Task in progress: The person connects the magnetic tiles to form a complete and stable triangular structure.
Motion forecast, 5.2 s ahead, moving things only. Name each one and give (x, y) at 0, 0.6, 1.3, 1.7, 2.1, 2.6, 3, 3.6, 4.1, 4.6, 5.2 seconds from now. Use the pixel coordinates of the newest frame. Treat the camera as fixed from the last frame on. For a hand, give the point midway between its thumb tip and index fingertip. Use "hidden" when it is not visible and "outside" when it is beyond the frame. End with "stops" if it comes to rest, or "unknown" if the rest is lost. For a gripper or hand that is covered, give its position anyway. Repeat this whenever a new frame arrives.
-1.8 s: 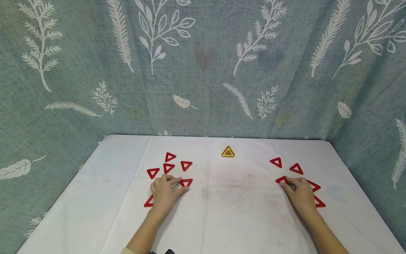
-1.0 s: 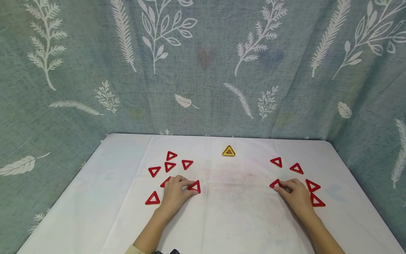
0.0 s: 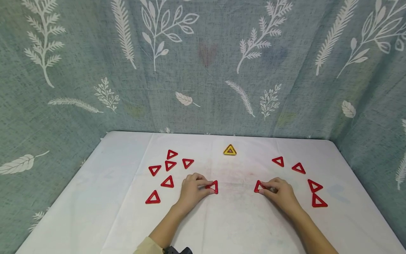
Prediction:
red and yellow triangular magnetic tile: (214, 187) (222, 188) (232, 192) stops
red and yellow triangular magnetic tile: (259, 187) (250, 190) (242, 193) stops
red and yellow triangular magnetic tile: (154, 198) (154, 198) (154, 198) (154, 198) (154, 198) (154, 198) (154, 198) (154, 198) (154, 198) (154, 198) (162, 198)
left hand: (205, 186) (214, 187) (223, 190) (225, 192) (222, 193) (206, 199) (193, 204) (166, 204) (145, 198) (145, 198) (154, 198)
right hand: (253, 186) (243, 190) (235, 193) stops

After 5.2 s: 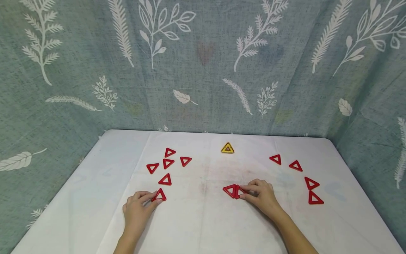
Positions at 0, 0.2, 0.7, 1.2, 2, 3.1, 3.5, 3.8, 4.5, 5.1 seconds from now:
red and yellow triangular magnetic tile: (159, 195) (166, 196) (180, 196) (197, 195) (218, 194) (224, 194) stops
left hand: (152, 196) (159, 197) (172, 197) (189, 195) (211, 194) (216, 195) (216, 195) (210, 195) (184, 197) (160, 191)

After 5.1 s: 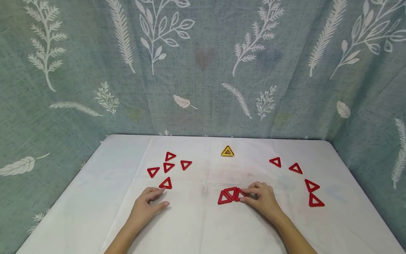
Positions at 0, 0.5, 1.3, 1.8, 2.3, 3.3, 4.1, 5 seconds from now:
red and yellow triangular magnetic tile: (224, 198) (224, 198) (224, 198) (225, 201) (224, 204) (224, 205) stops
red and yellow triangular magnetic tile: (166, 184) (166, 184) (167, 183) (171, 184) (178, 183) (196, 182) (212, 186) (220, 191)
left hand: (161, 194) (153, 180) (158, 184) (162, 183) (169, 182) (186, 181) (203, 185) (211, 188)

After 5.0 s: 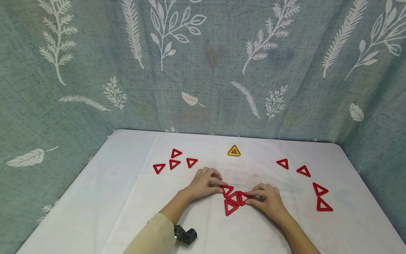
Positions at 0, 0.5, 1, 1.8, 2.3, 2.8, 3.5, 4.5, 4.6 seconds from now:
red and yellow triangular magnetic tile: (234, 198) (234, 199) (234, 199) (232, 201) (232, 201) (232, 201) (231, 203) stops
red and yellow triangular magnetic tile: (244, 198) (244, 199) (244, 199) (241, 199) (237, 200) (235, 197) (235, 198) (231, 200) (230, 199)
red and yellow triangular magnetic tile: (230, 207) (230, 208) (229, 208) (228, 211) (227, 210) (228, 211) (229, 214) (238, 211) (239, 209)
red and yellow triangular magnetic tile: (226, 190) (228, 191) (228, 191) (229, 195) (230, 195) (230, 196) (229, 198) (227, 205) (226, 205)
left hand: (217, 187) (220, 189) (217, 190) (220, 197) (221, 198) (221, 198) (221, 200) (218, 203) (219, 203)
right hand: (238, 197) (238, 197) (240, 199) (234, 198) (230, 199) (227, 198) (227, 199) (225, 209) (226, 206)

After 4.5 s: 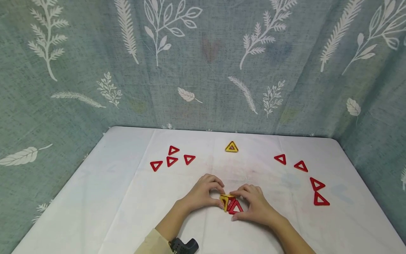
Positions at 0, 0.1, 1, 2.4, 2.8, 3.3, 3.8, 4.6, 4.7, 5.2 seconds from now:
red and yellow triangular magnetic tile: (230, 202) (229, 203) (229, 198) (228, 198) (228, 196) (229, 194) (228, 193) (228, 193) (228, 193) (228, 189)
red and yellow triangular magnetic tile: (228, 196) (227, 195) (225, 192) (228, 191) (228, 190) (229, 190) (228, 188) stops
red and yellow triangular magnetic tile: (236, 207) (237, 205) (236, 197) (232, 197) (232, 195) (232, 194) (230, 192) (231, 192) (232, 191) (230, 187)
red and yellow triangular magnetic tile: (225, 202) (224, 201) (225, 197) (226, 196) (227, 194) (227, 193) (226, 192) (227, 192) (227, 192) (228, 188)
left hand: (216, 200) (217, 200) (216, 197) (219, 197) (218, 195) (219, 192) (219, 190) (220, 192) (219, 192) (217, 190)
right hand: (222, 205) (224, 203) (232, 197) (225, 198) (224, 196) (225, 194) (224, 194) (224, 196) (224, 195) (224, 191)

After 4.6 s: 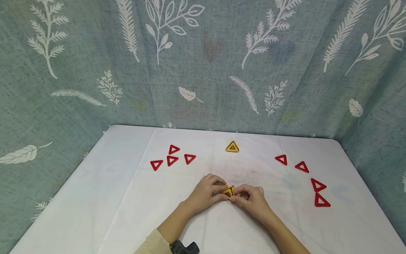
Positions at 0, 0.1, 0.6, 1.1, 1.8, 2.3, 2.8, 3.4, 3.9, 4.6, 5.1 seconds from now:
red and yellow triangular magnetic tile: (229, 193) (229, 193) (229, 189) (231, 181) (231, 168) (233, 159) stops
red and yellow triangular magnetic tile: (230, 189) (229, 189) (229, 186) (231, 178) (231, 165) (233, 157) stops
red and yellow triangular magnetic tile: (232, 192) (232, 192) (231, 187) (232, 180) (233, 167) (235, 158) stops
red and yellow triangular magnetic tile: (228, 193) (227, 192) (229, 188) (231, 180) (231, 167) (233, 159) stops
left hand: (220, 192) (220, 192) (218, 190) (219, 183) (220, 169) (220, 160) (216, 161) (204, 170) (194, 176) (183, 164) (183, 159)
right hand: (225, 196) (225, 195) (225, 191) (227, 184) (227, 169) (228, 160) (230, 159) (240, 169) (253, 182) (285, 201) (311, 201)

